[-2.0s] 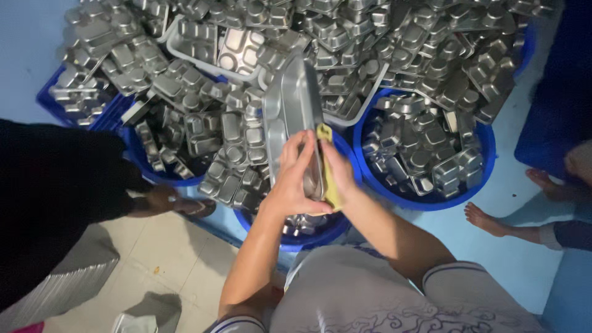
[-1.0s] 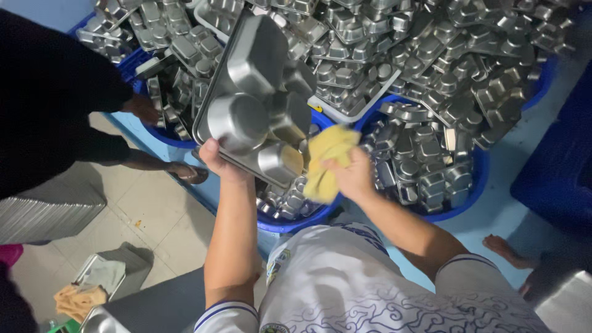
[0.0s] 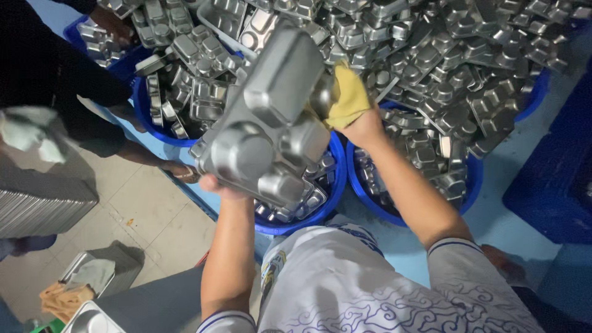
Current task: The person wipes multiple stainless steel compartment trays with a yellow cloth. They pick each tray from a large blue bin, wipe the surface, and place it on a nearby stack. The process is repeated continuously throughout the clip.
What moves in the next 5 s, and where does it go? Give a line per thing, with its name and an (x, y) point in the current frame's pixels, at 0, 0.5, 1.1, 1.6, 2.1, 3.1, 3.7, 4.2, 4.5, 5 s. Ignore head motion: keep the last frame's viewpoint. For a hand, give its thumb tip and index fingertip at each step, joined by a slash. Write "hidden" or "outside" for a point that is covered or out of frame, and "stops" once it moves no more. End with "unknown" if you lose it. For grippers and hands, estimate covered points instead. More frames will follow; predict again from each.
yellow cloth: (347, 97) (347, 125) (334, 106) (340, 149) (341, 136) (271, 148) (291, 121) (312, 164) (330, 126) (305, 164)
steel compartment tray: (268, 118) (281, 135) (302, 152) (274, 131) (281, 126) (280, 126) (281, 166) (267, 163) (277, 168) (262, 152)
left hand: (212, 170)/(227, 124) (219, 177)/(241, 134) (296, 222)/(301, 153) (219, 177)/(231, 140) (307, 206)/(323, 154) (241, 164)/(246, 137) (258, 177)/(254, 145) (236, 181)/(239, 153) (253, 190)/(252, 155) (231, 183)/(228, 154)
right hand: (331, 119)/(340, 95) (348, 101)/(342, 98) (329, 99)/(326, 93) (336, 135)/(318, 142) (325, 126)/(322, 126) (276, 208)/(269, 166) (293, 164)/(296, 136) (325, 144)/(327, 122) (300, 158)/(310, 115) (303, 179)/(299, 162)

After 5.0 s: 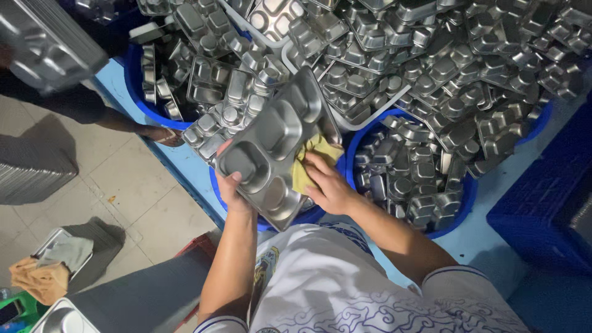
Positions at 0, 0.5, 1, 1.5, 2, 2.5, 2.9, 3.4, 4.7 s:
yellow cloth: (313, 162) (315, 160) (285, 202) (265, 187) (302, 169) (256, 193) (128, 241) (195, 211) (319, 132)
steel compartment tray: (278, 148) (287, 155) (291, 132) (247, 126) (229, 113) (191, 210) (125, 307) (84, 306) (84, 306)
left hand: (239, 176)/(236, 144) (256, 182)/(255, 147) (261, 167)/(259, 133) (202, 180)/(193, 143) (148, 196)/(153, 160) (198, 270)/(185, 262) (168, 316)/outside (167, 236)/(176, 208) (314, 143)/(303, 132)
right hand: (310, 177)/(307, 159) (318, 161)/(316, 152) (288, 200)/(281, 188) (273, 173)/(268, 159) (319, 151)/(295, 148) (246, 194)/(234, 178) (129, 238)/(119, 233) (217, 202)/(194, 190) (332, 133)/(324, 132)

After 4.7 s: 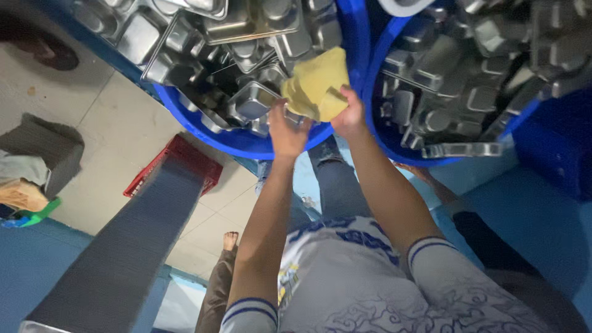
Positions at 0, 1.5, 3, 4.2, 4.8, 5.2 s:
yellow cloth: (316, 85) (312, 297) (368, 259) (454, 166) (355, 221) (331, 212)
steel compartment tray: (262, 105) (310, 279) outside (298, 311) outside (291, 310)
left hand: (308, 120)/(288, 100) outside/(302, 320) outside outside/(183, 332) outside outside
right hand: (340, 90)/(325, 83) (280, 303)/(333, 297) (345, 274)/(361, 244) (441, 165)/(424, 150) (378, 232)/(321, 184) (345, 215)/(304, 175)

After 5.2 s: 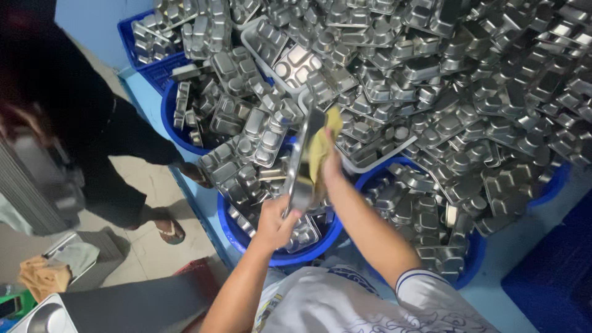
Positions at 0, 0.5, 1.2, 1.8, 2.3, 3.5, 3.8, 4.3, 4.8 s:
yellow cloth: (323, 148) (338, 148) (328, 161) (355, 161) (340, 159) (308, 204) (419, 147) (369, 198) (360, 187)
steel compartment tray: (303, 159) (265, 161) (300, 142) (304, 133) (307, 164) (330, 176) (321, 171) (322, 177) (343, 165)
left hand: (298, 211)/(298, 207) (195, 192)/(214, 178) (289, 199)/(283, 197) (265, 174)/(228, 148) (284, 165)/(282, 140) (308, 194)/(317, 160) (287, 181)/(301, 143) (296, 182)/(309, 145) (312, 181)/(326, 142)
right hand: (327, 132)/(314, 136) (343, 129)/(334, 129) (353, 135)/(330, 131) (340, 159)/(343, 158) (342, 167)/(361, 144) (302, 211)/(306, 190) (371, 173)/(395, 156) (360, 198)/(366, 189) (361, 191)/(364, 178)

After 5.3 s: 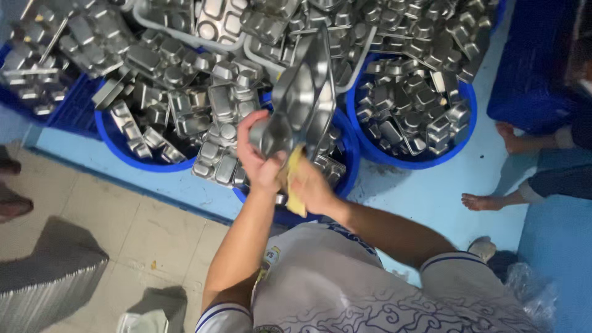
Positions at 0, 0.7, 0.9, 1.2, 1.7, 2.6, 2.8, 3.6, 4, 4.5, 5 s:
yellow cloth: (296, 183) (300, 198) (296, 195) (338, 145) (237, 214) (174, 246) (217, 199) (316, 157) (339, 148) (361, 161) (367, 147)
steel compartment tray: (298, 106) (321, 121) (315, 114) (239, 118) (166, 241) outside outside hidden hidden hidden hidden
left hand: (285, 158)/(270, 117) (299, 170)/(290, 127) (290, 171)/(279, 127) (199, 181)/(177, 151) (194, 309)/(174, 316) (182, 270)/(173, 263) (209, 203)/(208, 191) (307, 165)/(310, 154) (346, 167)/(349, 151) (344, 159)/(339, 153) (356, 138)/(351, 144)
right hand: (290, 181)/(287, 160) (295, 193)/(289, 180) (291, 175)/(286, 164) (334, 145)/(330, 134) (215, 217)/(208, 204) (175, 244)/(160, 235) (225, 206)/(218, 195) (337, 149)/(342, 146) (353, 150)/(345, 151) (360, 162)/(356, 158) (365, 156)/(364, 154)

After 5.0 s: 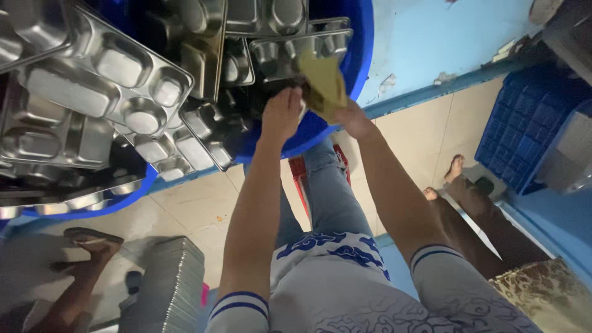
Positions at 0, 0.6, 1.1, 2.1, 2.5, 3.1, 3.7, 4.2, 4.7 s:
yellow cloth: (323, 85) (284, 139) (303, 147) (363, 168) (244, 230) (269, 183) (314, 134) outside (223, 322)
steel compartment tray: (287, 102) (247, 174) (253, 196) (159, 168) (94, 186) (78, 156) (218, 227) (215, 180) (225, 160)
left hand: (298, 94)/(295, 99) (219, 173)/(225, 177) (217, 201)/(223, 207) outside/(31, 225) outside/(7, 251) (204, 203)/(171, 183) (120, 298)/(149, 220) (190, 252)/(213, 199) (220, 215)/(238, 193)
right hand: (323, 111)/(323, 93) (278, 135)/(280, 122) (269, 159)/(274, 148) (424, 178)/(380, 135) (258, 209)/(255, 179) (298, 156)/(283, 132) (307, 156)/(298, 138) outside outside/(202, 307)

